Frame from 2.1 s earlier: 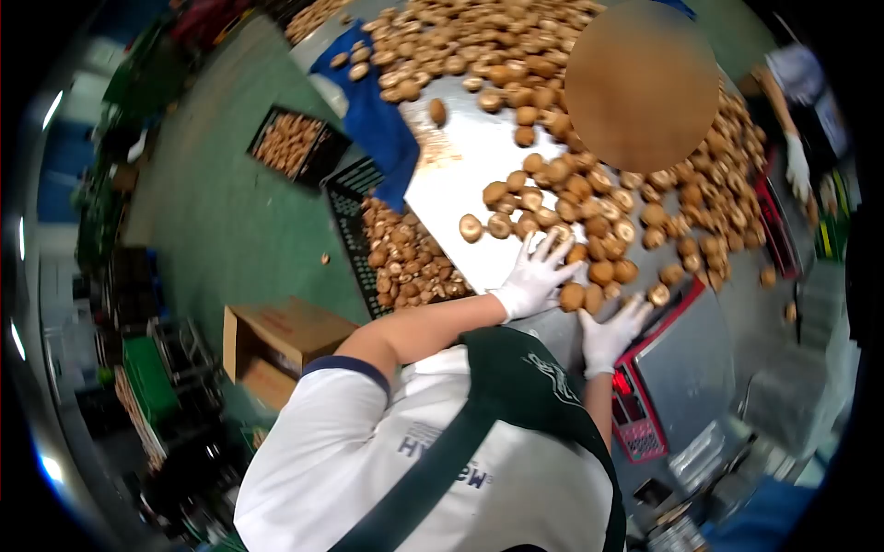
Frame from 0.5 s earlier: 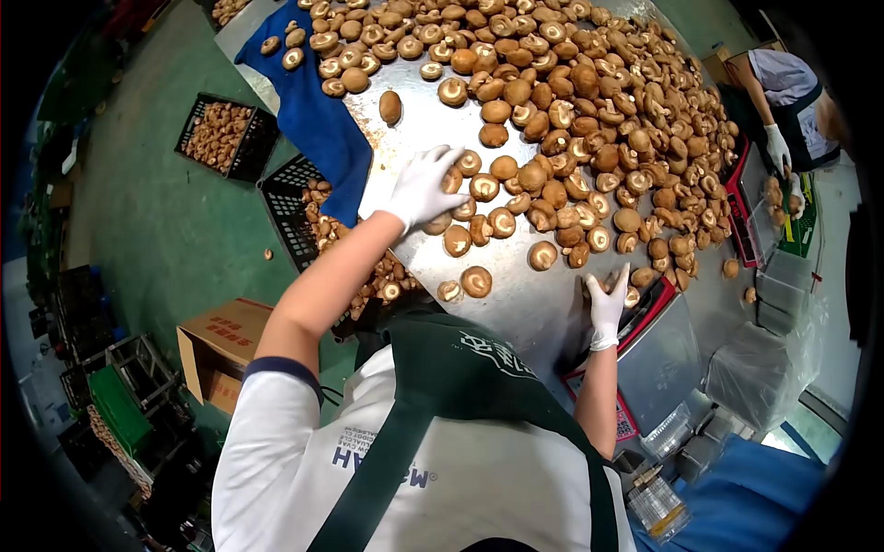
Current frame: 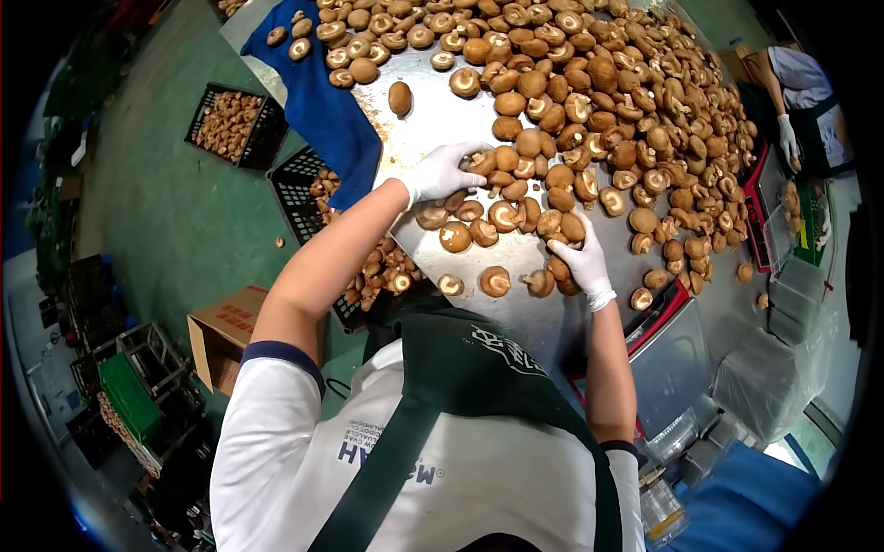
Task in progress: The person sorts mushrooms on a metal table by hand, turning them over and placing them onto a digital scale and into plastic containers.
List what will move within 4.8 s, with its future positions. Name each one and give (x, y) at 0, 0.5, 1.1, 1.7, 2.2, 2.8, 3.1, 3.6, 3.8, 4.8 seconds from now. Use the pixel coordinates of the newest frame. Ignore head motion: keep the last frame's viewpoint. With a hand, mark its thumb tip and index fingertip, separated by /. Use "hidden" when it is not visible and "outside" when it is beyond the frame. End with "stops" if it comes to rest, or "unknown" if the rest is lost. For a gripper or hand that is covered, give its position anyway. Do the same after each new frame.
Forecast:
handful of brown mushrooms: hidden hidden (452, 207) (432, 265) (467, 266) (455, 282) (469, 262) (470, 272) (472, 271) (487, 263)
left hand: (486, 187)/(491, 157) (432, 153)/(439, 158) (465, 201)/(477, 188) (429, 232)/(462, 235) (474, 229)/(495, 239) (470, 251)/(487, 266) (463, 219)/(496, 244) (467, 235)/(492, 254) (468, 234)/(496, 256) (487, 229)/(513, 251)
right hand: (550, 242)/(569, 210) (553, 260)/(571, 228) (555, 312)/(592, 285) (502, 200)/(523, 180) (492, 253)/(497, 209) (507, 184)/(507, 167) (496, 223)/(493, 209) (499, 164)/(499, 146) (515, 165)/(518, 152) (579, 190)/(558, 190)

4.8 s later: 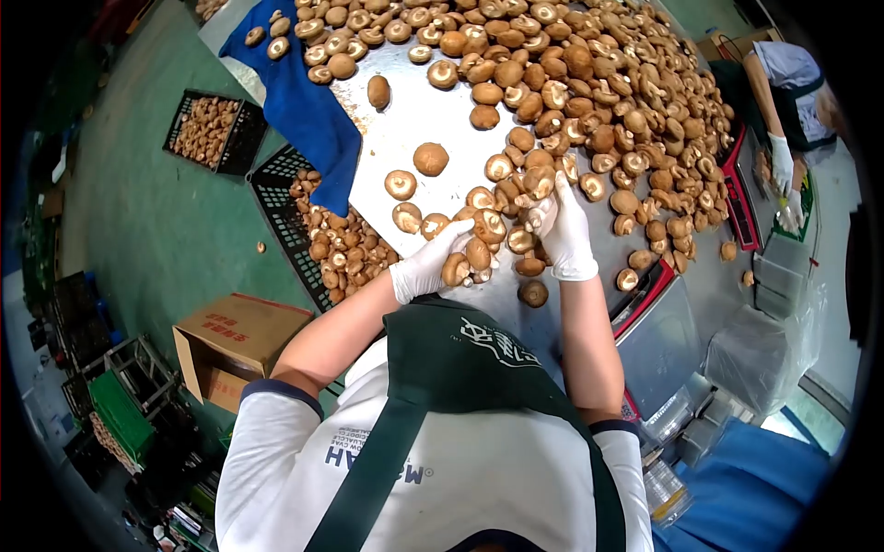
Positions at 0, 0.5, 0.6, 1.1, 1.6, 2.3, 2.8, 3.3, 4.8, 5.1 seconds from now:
handful of brown mushrooms: (472, 248) (505, 261) (510, 265) (448, 295) hidden hidden hidden hidden hidden hidden
handful of brown mushrooms: hidden hidden hidden hidden (394, 188) (372, 237) (318, 241) (369, 233) (379, 265) hidden
pile of brown mushrooms: hidden hidden hidden (506, 229) (506, 229) (506, 229) (506, 229) (506, 229) (476, 253) (381, 264)
left hand: (470, 215)/(497, 236) (501, 226)/(529, 239) (504, 229)/(533, 242) (459, 269)/(477, 268) (399, 191)/(399, 166) (350, 217)/(391, 200) (293, 248)/(311, 187) (374, 228)/(386, 211) (376, 277)/(381, 266) (367, 298)/(367, 291)
right hand: (560, 172)/(538, 173) (586, 237)/(568, 225) (591, 242)/(572, 230) (536, 290)/(568, 255) (523, 281)/(564, 242) (535, 271)/(566, 224) (538, 273)/(561, 227) (528, 280)/(554, 239) (479, 287)/(506, 229) (405, 303)/(409, 230)

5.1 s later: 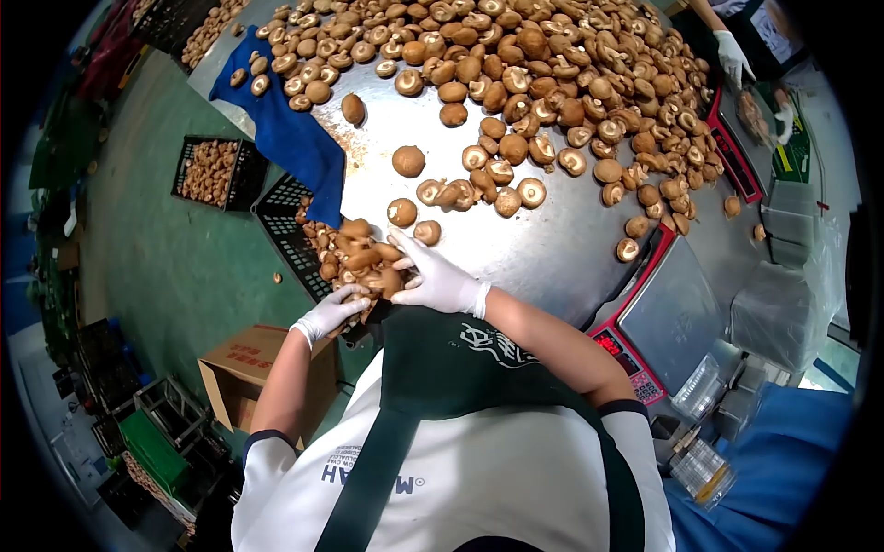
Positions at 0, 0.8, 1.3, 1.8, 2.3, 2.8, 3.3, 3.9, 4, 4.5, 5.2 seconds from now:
bunch of brown mushrooms: hidden hidden hidden hidden hidden hidden (398, 180) (320, 248) (339, 239) (429, 195) (415, 202)
small round brown mushroom: hidden (467, 285) (465, 266) (465, 266) (460, 273) hidden hidden hidden hidden hidden hidden
left hand: (367, 301)/(368, 296) (386, 268)/(388, 251) (369, 273)/(370, 257) (416, 210)/(403, 182) (374, 257)/(362, 227) (364, 184)/(352, 159) (408, 191)/(399, 166) (321, 235)/(330, 227) (341, 218)/(353, 207) (418, 165)/(443, 182) (417, 185)/(427, 180)
right hand: (395, 295)/(392, 227) (420, 252)/(434, 199) (504, 156)/(512, 121) (443, 213)/(438, 162) (457, 280)/(462, 221) (462, 148)/(470, 117) (410, 203)/(407, 144) (434, 97)/(428, 83) (445, 100)/(434, 86) (428, 146)/(428, 140) (464, 154)/(465, 128)

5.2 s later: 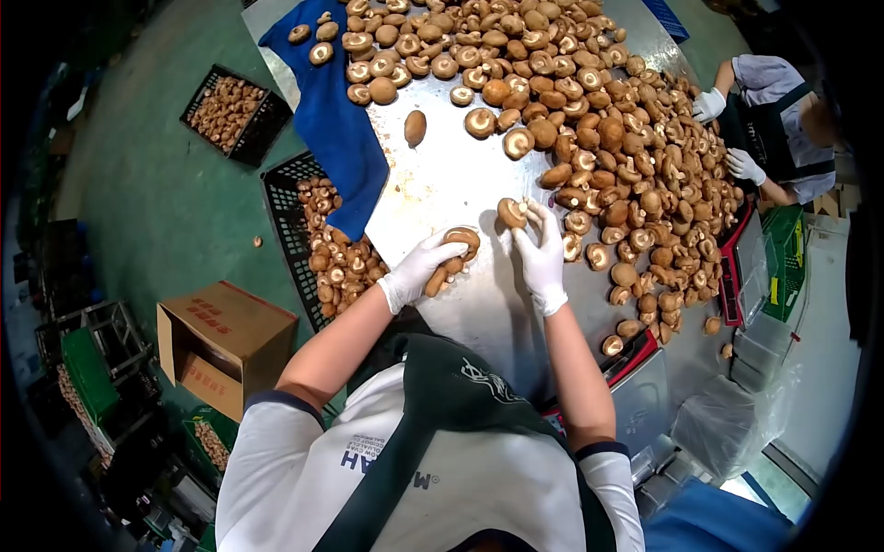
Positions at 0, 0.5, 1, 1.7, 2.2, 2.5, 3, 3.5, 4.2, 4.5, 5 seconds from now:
bunch of brown mushrooms: (452, 257) (398, 292) (435, 316) (437, 271) (434, 266) (444, 272) (467, 306) (457, 270) (455, 271) (456, 272) (479, 285)
left hand: (461, 243)/(469, 237) (386, 259)/(418, 273) (436, 288)/(455, 310) (427, 231)/(459, 256) (421, 225)/(455, 251) (435, 229)/(469, 254) (469, 266)/(497, 303) (446, 232)/(483, 263) (444, 233)/(479, 264) (449, 232)/(483, 274) (463, 245)/(498, 280)
right hand: (516, 230)/(526, 203) (522, 259)/(517, 235) (511, 195)/(526, 170) (558, 231)/(556, 214) (551, 176)/(556, 158) (580, 232)/(567, 212) (523, 287)/(513, 274) (518, 236)/(526, 211) (578, 174)/(579, 154) (590, 172)/(589, 156) (514, 279)/(513, 258)

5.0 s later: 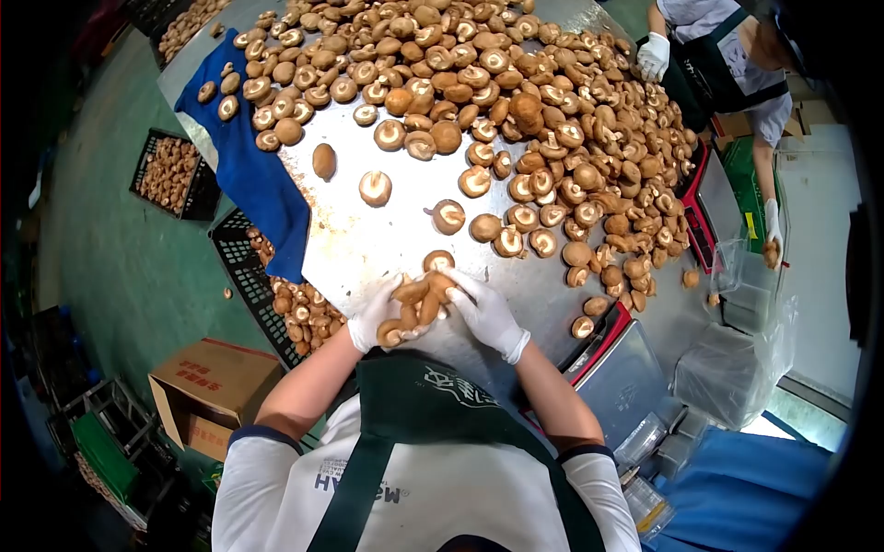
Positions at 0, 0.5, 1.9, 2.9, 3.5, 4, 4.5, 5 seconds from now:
oval brown mushroom: (323, 161) (323, 161) (323, 161) (323, 161) (323, 161) (331, 161) (394, 161) (394, 161)
bunch of brown mushrooms: (413, 306) (395, 301) (421, 332) (651, 471) (618, 406) stops
clear plastic container: hidden hidden (635, 432) (630, 443) (616, 405) stops
left hand: (393, 267)/(438, 293) (376, 264)/(419, 284) (407, 318)/(448, 341) (629, 484)/(664, 473) (586, 359)/(604, 341) (379, 211)/(362, 173) (438, 265)/(445, 236) (421, 249)/(411, 211)
right hand: (447, 292)/(443, 270) (530, 160)/(545, 153) (623, 441)/(621, 438) (605, 439)/(614, 437) (603, 447)/(627, 435) (588, 264)/(606, 256) (475, 283)/(473, 267) (574, 240)/(590, 224)

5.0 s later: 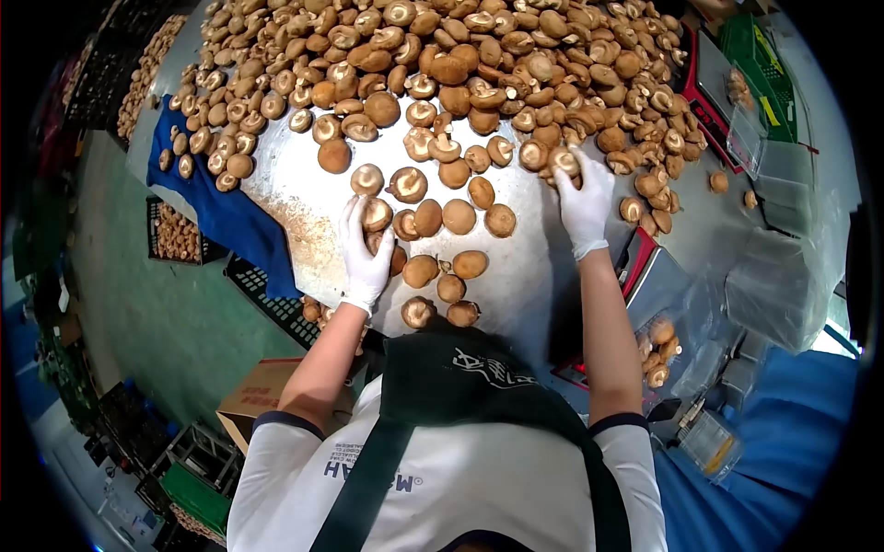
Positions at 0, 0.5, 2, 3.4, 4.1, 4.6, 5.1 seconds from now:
pile of brown mushrooms: (442, 248) (440, 257) (443, 230) (415, 234) (433, 205) (348, 316) hidden
left hand: (389, 232)/(365, 198) (483, 290)/(476, 235) (426, 154)/(448, 141) (313, 321)/(274, 294) (430, 194)/(451, 130) (338, 317)/(349, 269) (391, 339)/(377, 289)
right hand: (558, 172)/(571, 149) (516, 234)/(497, 246) (475, 182)/(485, 147) (361, 337)/(352, 289) (472, 215)/(468, 142) (381, 329)/(357, 268) (439, 346)/(442, 280)

